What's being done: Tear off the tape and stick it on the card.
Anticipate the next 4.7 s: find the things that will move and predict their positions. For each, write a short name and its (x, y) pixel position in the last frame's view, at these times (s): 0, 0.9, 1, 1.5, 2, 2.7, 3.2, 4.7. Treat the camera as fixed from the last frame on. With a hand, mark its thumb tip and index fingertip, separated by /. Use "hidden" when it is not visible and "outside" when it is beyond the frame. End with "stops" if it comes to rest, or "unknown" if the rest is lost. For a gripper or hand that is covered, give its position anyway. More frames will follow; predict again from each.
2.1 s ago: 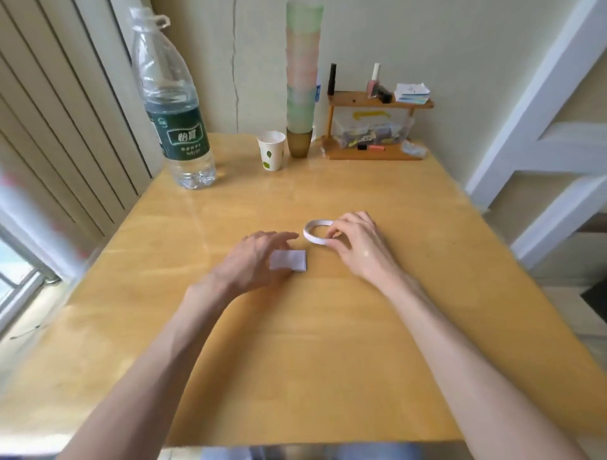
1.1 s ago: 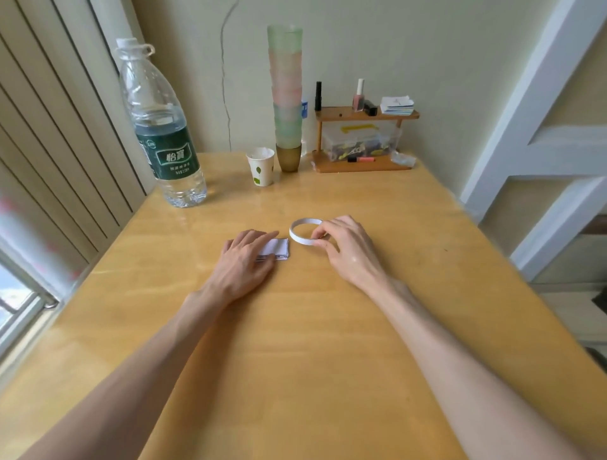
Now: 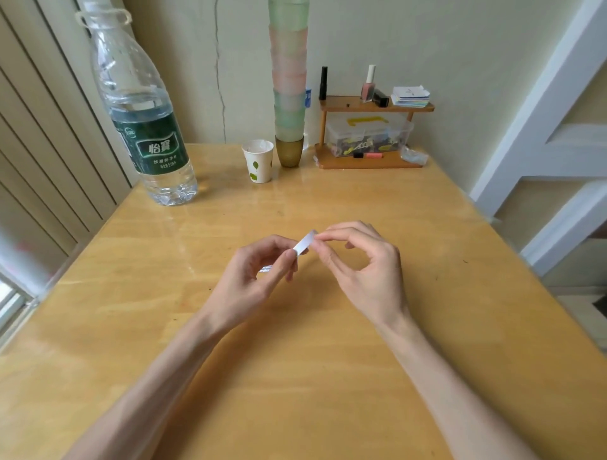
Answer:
white tape roll: (298, 248) (290, 245) (291, 246) (289, 233) (289, 259) (289, 248) (285, 249) (275, 252)
left hand: (293, 251)/(305, 258) (289, 260)/(299, 259) (288, 260)/(299, 260) (300, 264)/(303, 253) (283, 254)/(291, 255) (293, 261)/(296, 263) (295, 263)/(291, 278) (284, 256)/(282, 274)
right hand: (317, 244)/(318, 240) (319, 254)/(316, 246) (321, 252)/(317, 245) (305, 255)/(309, 252) (314, 251)/(305, 243) (314, 247)/(312, 241) (310, 251)/(308, 239) (298, 264)/(293, 242)

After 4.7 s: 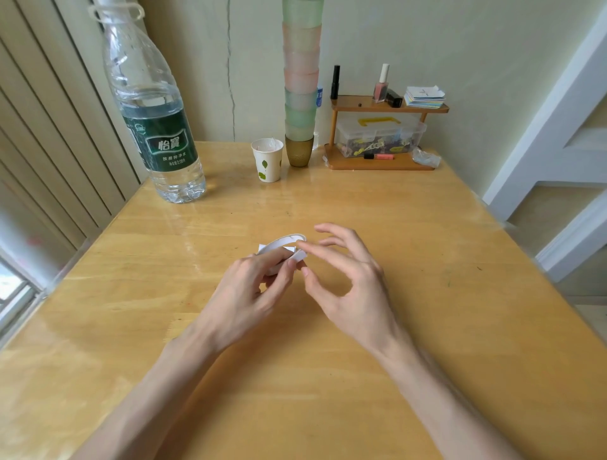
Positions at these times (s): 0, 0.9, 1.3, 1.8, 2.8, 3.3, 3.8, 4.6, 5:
white tape roll: (284, 253) (294, 260) (298, 271) (292, 294) (252, 263) (245, 260) (237, 259) (250, 257) (263, 262)
small piece of adhesive tape: hidden hidden (310, 224) (304, 231) (309, 258) (307, 255) (303, 254) (306, 244) (317, 251)
left hand: (293, 258)/(290, 277) (285, 248)/(294, 281) (291, 249)/(301, 284) (329, 290)/(358, 306) (312, 266)/(312, 245) (304, 257)/(301, 258) (295, 253)/(292, 259) (287, 246)/(300, 254) (295, 260)/(312, 255)
right hand: (307, 267)/(302, 244) (308, 255)/(303, 262) (311, 261)/(313, 221) (301, 265)/(305, 229) (322, 252)/(308, 262) (319, 253)/(306, 262) (313, 258)/(300, 256) (324, 251)/(326, 251) (320, 257)/(324, 260)

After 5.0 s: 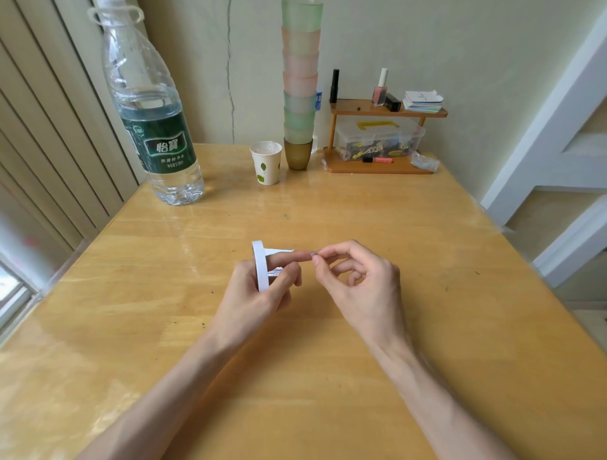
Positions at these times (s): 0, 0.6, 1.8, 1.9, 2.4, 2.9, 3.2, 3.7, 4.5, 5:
white tape roll: (260, 266) (262, 267) (266, 271) (267, 271) (266, 272) (257, 267) (246, 265) (241, 262) (257, 268) (259, 269)
small piece of adhesive tape: (314, 254) (316, 255) (317, 254) (319, 254) (319, 252) (312, 255) (303, 258) (295, 254) (314, 255) (318, 251)
left hand: (292, 263)/(309, 259) (299, 263)/(316, 256) (307, 270)/(324, 249) (307, 271)/(323, 249) (305, 271)/(318, 250) (303, 264)/(309, 260) (295, 259)/(296, 266) (288, 261)/(292, 259) (300, 272)/(311, 257) (300, 272)/(317, 255)

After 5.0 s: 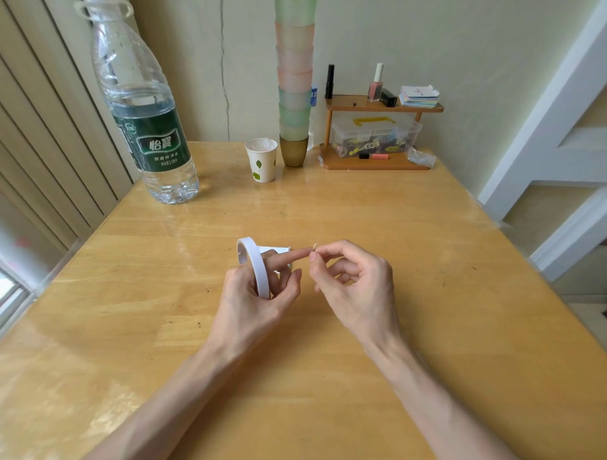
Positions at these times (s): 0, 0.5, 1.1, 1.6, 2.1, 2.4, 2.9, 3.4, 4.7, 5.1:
left hand: (296, 270)/(313, 252) (295, 269)/(311, 249) (298, 271)/(314, 250) (296, 272)/(314, 246) (299, 272)/(315, 250) (300, 272)/(318, 245) (302, 272)/(314, 253) (295, 263)/(304, 244) stops
right hand: (312, 255)/(314, 260) (313, 253)/(315, 258) (315, 255)/(316, 258) (314, 257)/(318, 257) (315, 259)/(320, 260) (316, 258)/(321, 259) (315, 264)/(322, 264) (313, 259)/(321, 256) (324, 249)/(326, 250) (323, 250)/(325, 251)

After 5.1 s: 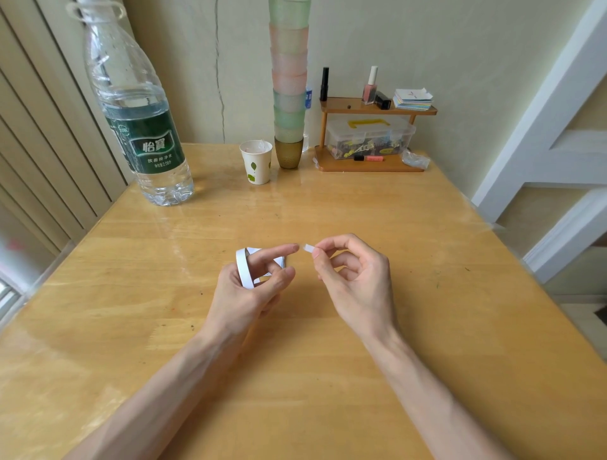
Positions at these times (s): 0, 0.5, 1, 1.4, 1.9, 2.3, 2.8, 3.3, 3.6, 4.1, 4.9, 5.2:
white tape roll: (244, 268) (241, 266) (237, 265) (219, 253) (197, 246) (196, 247) (226, 255) (235, 260) (234, 260) (233, 259) (241, 263) (226, 256)
cartoon card with white back: (269, 261) (269, 261) (269, 261) (269, 261) (248, 262) (273, 280) (300, 299) stops
small piece of adhesive tape: (298, 248) (293, 246) (290, 244) (268, 232) (246, 224) (244, 225) (281, 247) (290, 258) (290, 258) (290, 259) (298, 255) (302, 258)
white scrap of tape backing: (309, 248) (328, 250) (357, 261) stops
left hand: (290, 268)/(295, 249) (286, 265)/(291, 246) (281, 262)/(287, 247) (263, 250)/(267, 232) (242, 241)/(244, 225) (240, 241)/(243, 226) (270, 256)/(278, 248) (279, 267)/(289, 262) (278, 266)/(288, 262) (277, 265)/(286, 261) (282, 272)/(291, 252) (268, 263)/(271, 237)
right hand: (316, 252)/(319, 253) (334, 251)/(333, 254) (365, 263)/(362, 257) (333, 267)/(330, 257) (270, 269)/(271, 260) (276, 257)/(279, 263) (306, 285)/(304, 285) (307, 271)/(291, 257) (306, 268)/(296, 256) (303, 269)/(297, 262) (304, 259)/(303, 260) (309, 262)/(308, 261)

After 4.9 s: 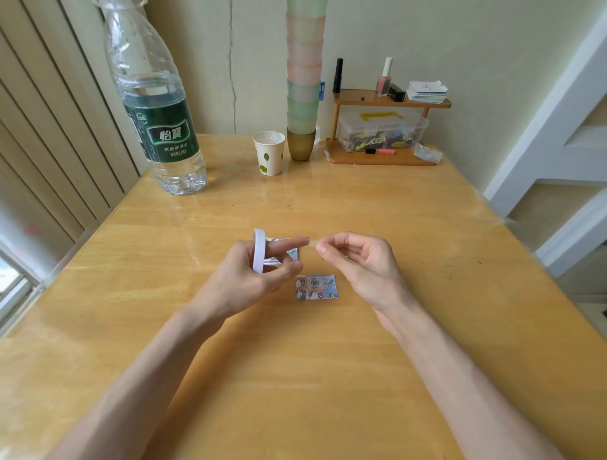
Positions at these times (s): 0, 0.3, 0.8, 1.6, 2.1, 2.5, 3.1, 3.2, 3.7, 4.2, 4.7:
white tape roll: (259, 250) (244, 242) (251, 254) (258, 262) (264, 264) stops
small piece of adhesive tape: (314, 244) (318, 247) (319, 271) (313, 284) (315, 286) stops
left hand: (299, 259)/(307, 241) (285, 250)/(288, 225) (294, 279)/(294, 263) (302, 290)/(303, 278) (305, 288)/(315, 283) (309, 290)/(320, 285) (309, 292)/(312, 287) stops
right hand: (320, 247)/(319, 248) (324, 250)/(324, 250) (326, 268)/(323, 278) (321, 279)/(318, 290) (323, 284)/(321, 292) (323, 283)/(321, 291) (336, 274)/(331, 285) (335, 270)/(329, 274) (342, 277)/(313, 284) stops

